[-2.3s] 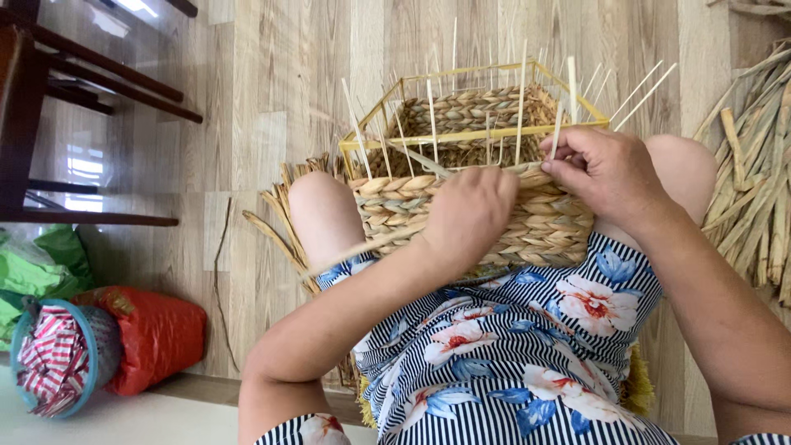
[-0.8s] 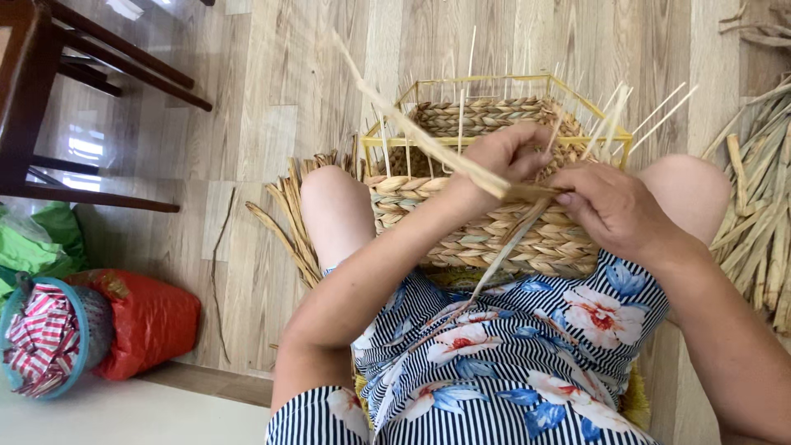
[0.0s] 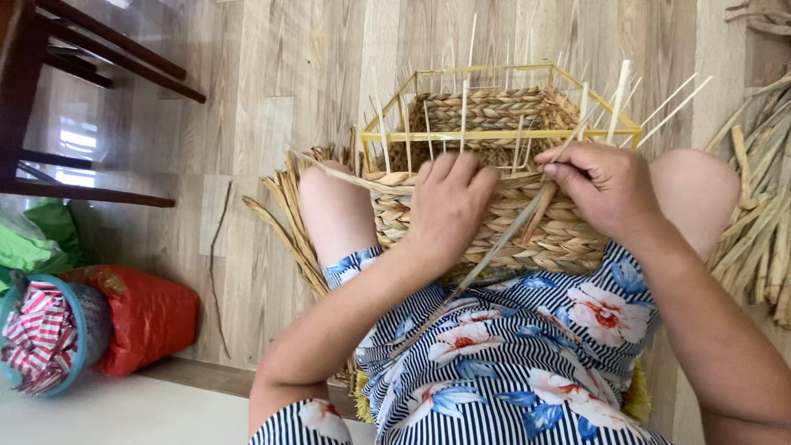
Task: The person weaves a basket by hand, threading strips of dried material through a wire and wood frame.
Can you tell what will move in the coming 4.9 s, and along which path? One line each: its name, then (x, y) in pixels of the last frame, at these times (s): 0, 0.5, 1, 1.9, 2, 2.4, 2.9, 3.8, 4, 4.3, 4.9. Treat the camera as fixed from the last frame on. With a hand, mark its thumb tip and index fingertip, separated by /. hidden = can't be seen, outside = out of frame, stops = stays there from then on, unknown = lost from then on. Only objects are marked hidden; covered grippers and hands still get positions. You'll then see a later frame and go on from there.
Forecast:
woven basket with yellow wire frame: (497, 173) (503, 173) (508, 174) (508, 174) (507, 175) (505, 176) (510, 177) stops
long tan dried strip: (358, 180) (351, 185) (354, 191) (453, 278) (441, 290) (468, 292) (470, 287) (507, 234) (528, 224) (355, 229) (390, 138)
grey-green dried strip: (482, 262) (364, 199) (367, 210) (432, 252) (440, 257) (390, 191) (386, 218) (426, 207) (426, 207) (479, 204) (491, 216)
left hand: (488, 195)/(490, 186) (485, 172)/(487, 163) (485, 183)/(490, 179) (497, 196)/(505, 165) (517, 177)/(521, 150) (504, 198)/(505, 177) (492, 218)/(482, 199) (496, 281)/(478, 254) (514, 264)/(504, 240) (457, 187)/(461, 177) (479, 212)/(467, 205)
right hand: (550, 167)/(542, 156) (547, 169)/(544, 157) (548, 164)/(565, 148) (532, 184)/(538, 182) (534, 195)/(537, 188) (515, 183)/(516, 177) (528, 170)/(522, 159) (538, 169)/(532, 158) (540, 173)/(534, 161) (544, 177)/(543, 160) (517, 184)/(528, 175)

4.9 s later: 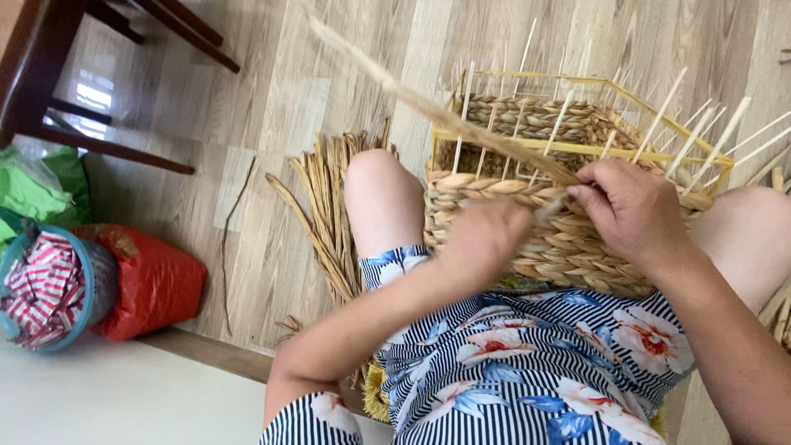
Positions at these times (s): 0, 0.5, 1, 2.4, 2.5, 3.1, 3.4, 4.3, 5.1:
woven basket with yellow wire frame: (566, 180) (579, 164) (579, 169) (576, 158) (575, 160) (586, 166) (570, 177) (584, 177) (586, 159)
long tan dried strip: (445, 120) (587, 81) (506, 300) (580, 303) (573, 307) (479, 168) (485, 171) (514, 182) (476, 272)
grey-green dried strip: (548, 210) (524, 240) (502, 268) stops
left hand: (527, 206)/(516, 197) (564, 183)/(569, 174) (510, 118)/(530, 117) (518, 171)/(511, 175) (535, 188)/(555, 181) (498, 148)/(515, 113) (526, 204)/(536, 202) (553, 71)/(546, 77) (540, 203)/(545, 196)
right hand: (571, 183)/(584, 175) (578, 195)/(598, 177) (570, 220)/(572, 210) (557, 219)/(567, 208) (554, 224)/(565, 212) (575, 216)/(571, 188) (563, 217)/(574, 201) (531, 200)/(539, 194) (454, 336)/(434, 309)

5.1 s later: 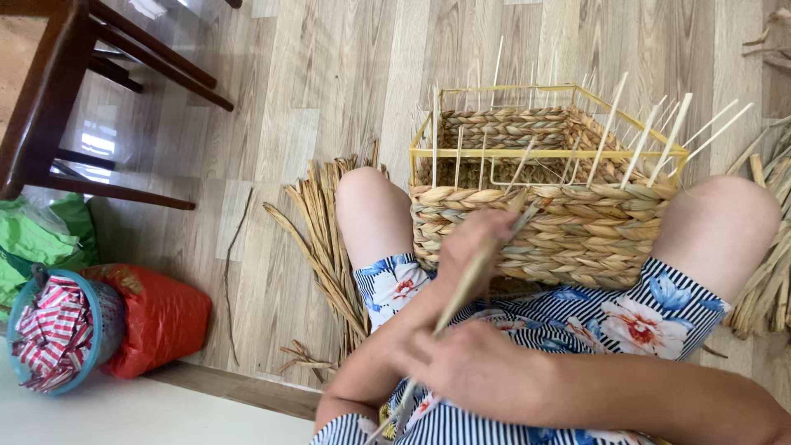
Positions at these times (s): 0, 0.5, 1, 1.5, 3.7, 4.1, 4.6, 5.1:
woven basket with yellow wire frame: (541, 188) (538, 185) (540, 192) (546, 189) (565, 190) stops
long tan dried strip: (457, 300) (391, 259) (391, 259) (363, 274) (490, 253) (490, 253) (402, 294) (442, 277)
grey-green dried strip: (524, 221) (516, 219) (517, 190) hidden hidden hidden hidden (460, 154)
curved golden dried strip: (303, 253) (303, 253) (303, 253) (303, 253) (307, 252) (353, 201) (438, 280) (401, 280)
left hand: (506, 231)/(509, 224) (504, 241)/(503, 233) (497, 191)/(492, 182) (482, 219)/(489, 197) (336, 296)/(331, 301) (371, 296)/(377, 293) (353, 300)/(357, 293) (282, 301)/(286, 300)
right hand: (437, 366)/(416, 341) (552, 197)/(547, 191) (535, 194)/(531, 189) (522, 192)/(526, 186) (626, 207)/(614, 212) (448, 304)/(432, 273) (508, 266)/(499, 263) (527, 221)/(531, 221)

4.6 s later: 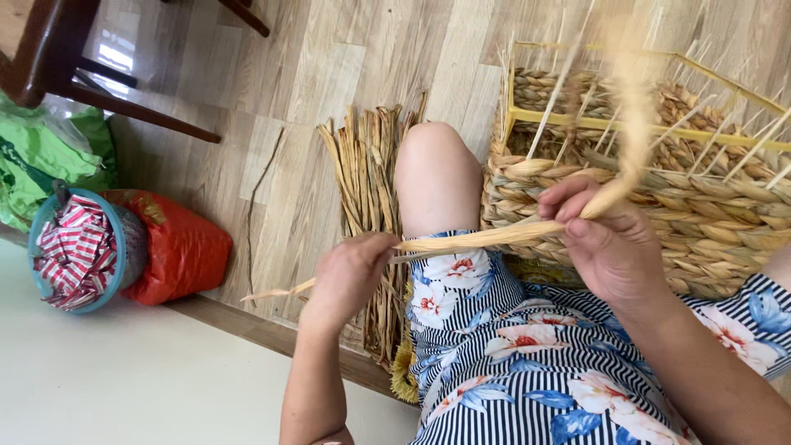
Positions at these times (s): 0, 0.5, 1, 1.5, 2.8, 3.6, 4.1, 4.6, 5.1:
woven basket with yellow wire frame: (643, 171) (643, 171) (643, 171) (643, 171) (643, 171) (643, 171) (635, 166) (630, 165) (622, 165)
long tan dried strip: (433, 252) (477, 240) (494, 226) (480, 227) (502, 217) (446, 181) (458, 189) (447, 218) (517, 220)
grey-green dried strip: hidden (532, 101) (532, 101) (532, 101) (532, 101) (532, 101) (515, 101) (505, 112) (494, 123)
curved golden dried strip: (507, 234) (451, 233) (374, 303) hidden hidden hidden hidden hidden hidden
long light-brown dried strip: hidden hidden hidden hidden (506, 199) (604, 171) (603, 172) (601, 173) (544, 166)
left hand: (390, 250)/(394, 244) (312, 244)/(315, 244) (358, 278)/(354, 285) (380, 228)/(368, 224) (416, 186)/(439, 165) (560, 186)/(582, 165) (608, 174)/(616, 155) (567, 183)/(570, 173) (487, 156)/(486, 148)
right hand: (577, 229)/(567, 225) (597, 185)/(602, 185) (601, 192)/(604, 184) (581, 189)/(582, 194) (690, 180)/(674, 188) (637, 176)/(631, 161) (615, 196)/(620, 186) (628, 152)/(625, 151) (623, 143)/(619, 144)

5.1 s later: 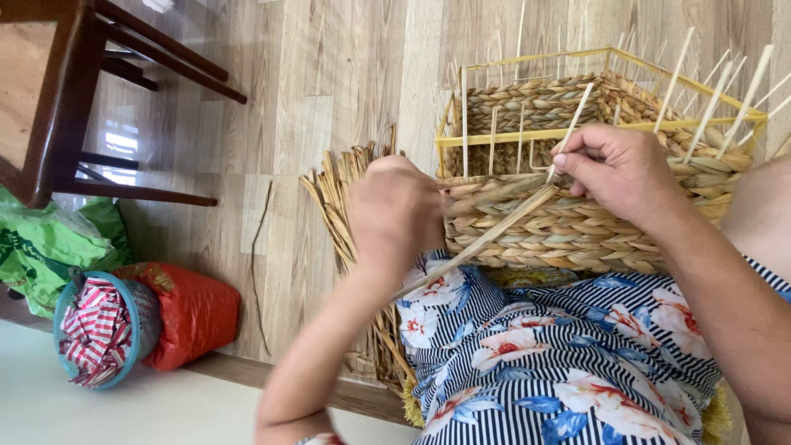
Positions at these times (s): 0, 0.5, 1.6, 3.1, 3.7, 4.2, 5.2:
long tan dried strip: (476, 245) (405, 219) (394, 242) hidden hidden hidden hidden
grey-green dried strip: (436, 157) (429, 168) (423, 176) hidden hidden hidden hidden
long light-brown dried strip: (488, 192) hidden (458, 109) hidden (424, 157) (394, 189) (351, 198)
left hand: (431, 191)/(427, 185) (537, 177)/(532, 166) (503, 194)/(511, 171) (464, 199)/(468, 180) (482, 177)/(484, 168) (476, 209)/(476, 187) (453, 175)/(444, 163)
right hand: (561, 157)/(558, 158) (553, 167)/(552, 161) (524, 168)/(534, 160) (491, 187)/(497, 174) (506, 177)/(516, 176) (485, 179)/(487, 173) (464, 186)/(477, 172)

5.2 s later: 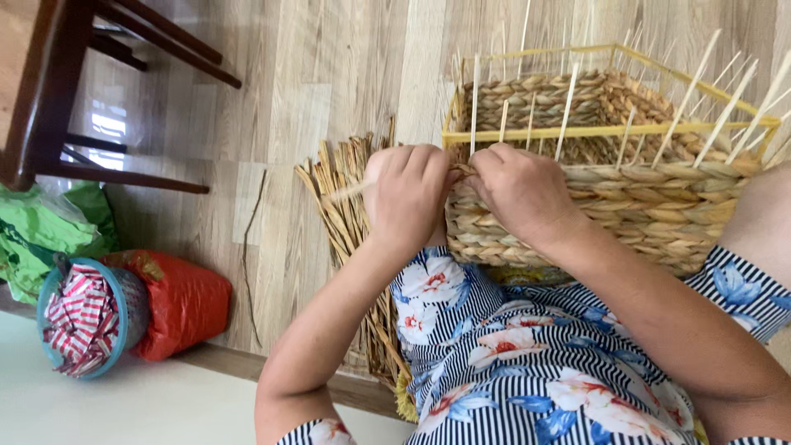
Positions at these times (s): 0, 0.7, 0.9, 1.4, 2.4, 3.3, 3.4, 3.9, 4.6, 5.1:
woven basket with yellow wire frame: (596, 163) (590, 158) (591, 161) (593, 165) (589, 164) (587, 165) (586, 167) (583, 167) stops
long light-brown dried strip: (352, 190) (457, 202) (455, 201) (298, 229) (397, 103) (608, 127) (602, 141) (527, 147) (354, 176) (320, 236)
left hand: (457, 171)/(448, 158) (448, 181)/(445, 162) (436, 175)/(436, 165) (433, 168)/(425, 159) (440, 157)/(439, 142) (426, 160)/(427, 157) (413, 155)/(415, 146) (394, 163)/(404, 131) (336, 180)/(344, 189) (432, 191)/(423, 189)
right hand: (467, 183)/(481, 169) (466, 172)/(473, 173) (463, 158)/(463, 159) (472, 160)/(472, 154) (452, 164)/(461, 169) (461, 185)/(439, 159) (462, 182)/(439, 153) (458, 182)/(445, 165) (457, 199)/(435, 183) (464, 201)/(440, 182)

